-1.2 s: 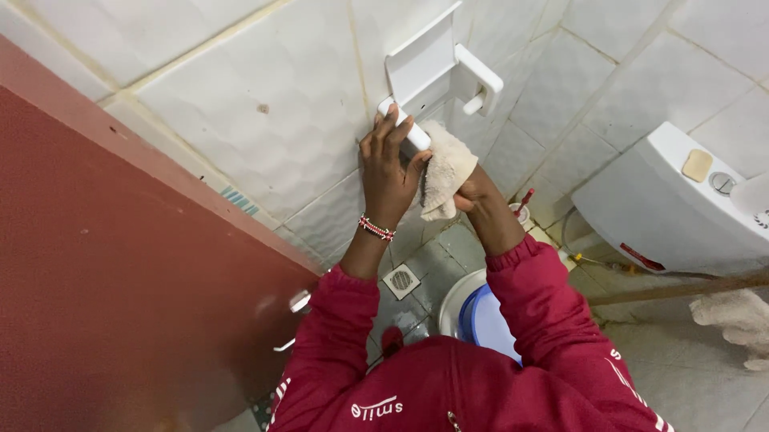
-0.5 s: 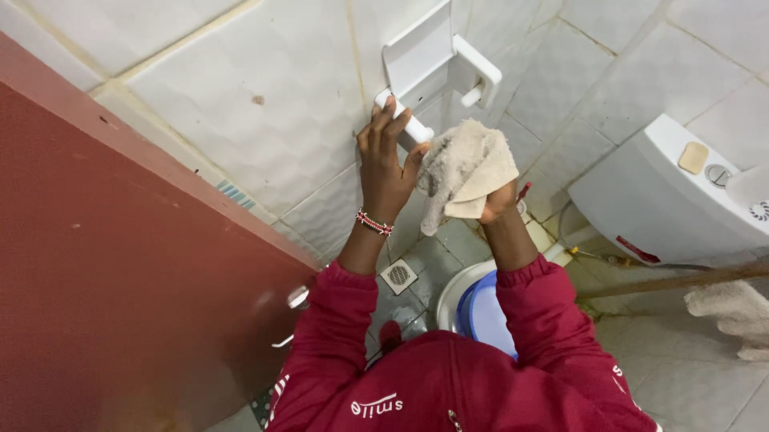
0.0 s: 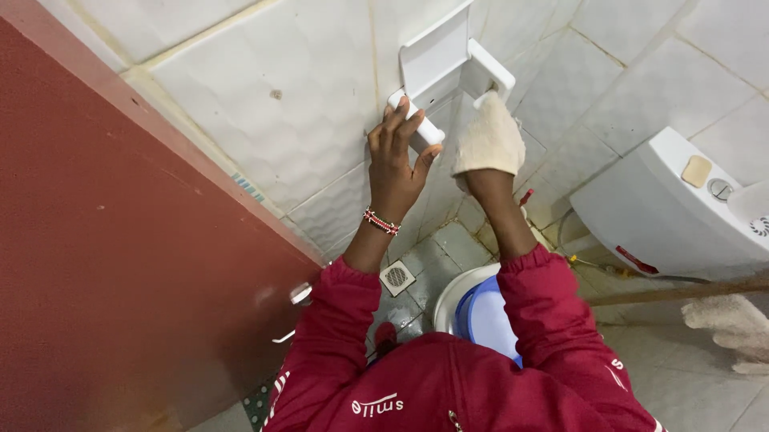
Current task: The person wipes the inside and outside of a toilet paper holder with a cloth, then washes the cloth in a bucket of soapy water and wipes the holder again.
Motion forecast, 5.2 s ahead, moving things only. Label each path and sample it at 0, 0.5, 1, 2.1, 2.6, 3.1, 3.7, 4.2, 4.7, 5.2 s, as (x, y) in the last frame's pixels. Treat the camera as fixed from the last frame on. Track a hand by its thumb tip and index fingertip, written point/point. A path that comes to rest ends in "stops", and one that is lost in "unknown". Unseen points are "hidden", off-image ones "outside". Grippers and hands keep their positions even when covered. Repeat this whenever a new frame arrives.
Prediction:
off-white cleaning cloth: (489, 142) (494, 130) (485, 157) (463, 146) (468, 123) (473, 121) (471, 122) (470, 114) (477, 115) (472, 125)
left hand: (442, 149)/(419, 112) (440, 148)/(417, 110) (439, 147)/(416, 110) (472, 147)/(467, 127) (492, 118)/(486, 100) (497, 115)/(491, 99) (493, 121)/(489, 108) (484, 119)/(480, 107) (489, 126)/(486, 117) (486, 124)/(486, 110)
right hand: (468, 132)/(474, 115) (468, 131)/(478, 111) (476, 143)/(479, 127) (491, 217)/(495, 203) (512, 204)/(510, 196) (510, 218)/(508, 210) (512, 224)/(509, 217) (511, 228)/(508, 220) (507, 232)/(504, 224) (499, 233)/(496, 225)

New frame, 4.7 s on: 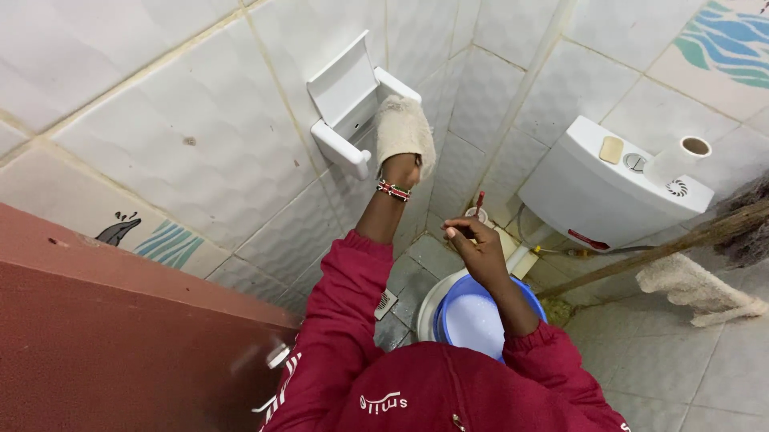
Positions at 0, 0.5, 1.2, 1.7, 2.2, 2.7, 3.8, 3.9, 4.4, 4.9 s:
off-white cleaning cloth: (405, 130) (399, 139) (405, 138) (404, 133) (407, 133) (406, 133) (402, 138) (402, 134) (415, 203) (422, 240)
left hand: (417, 138)/(413, 130) (411, 137)/(407, 124) (406, 119)/(410, 115) (406, 117)/(412, 115) (403, 118)/(412, 114) (409, 124)/(410, 118) (422, 133)/(415, 124) (421, 134)/(416, 125) (442, 211)/(445, 196) (445, 244)/(445, 233)
right hand: (450, 231)/(448, 224) (443, 233)/(441, 227) (447, 234)/(444, 228) (444, 236)/(441, 230) (443, 237)/(441, 232) (442, 239)/(440, 232) (445, 238)/(443, 232) (446, 237)/(444, 231) (452, 242)/(449, 235) (430, 261)/(424, 242)

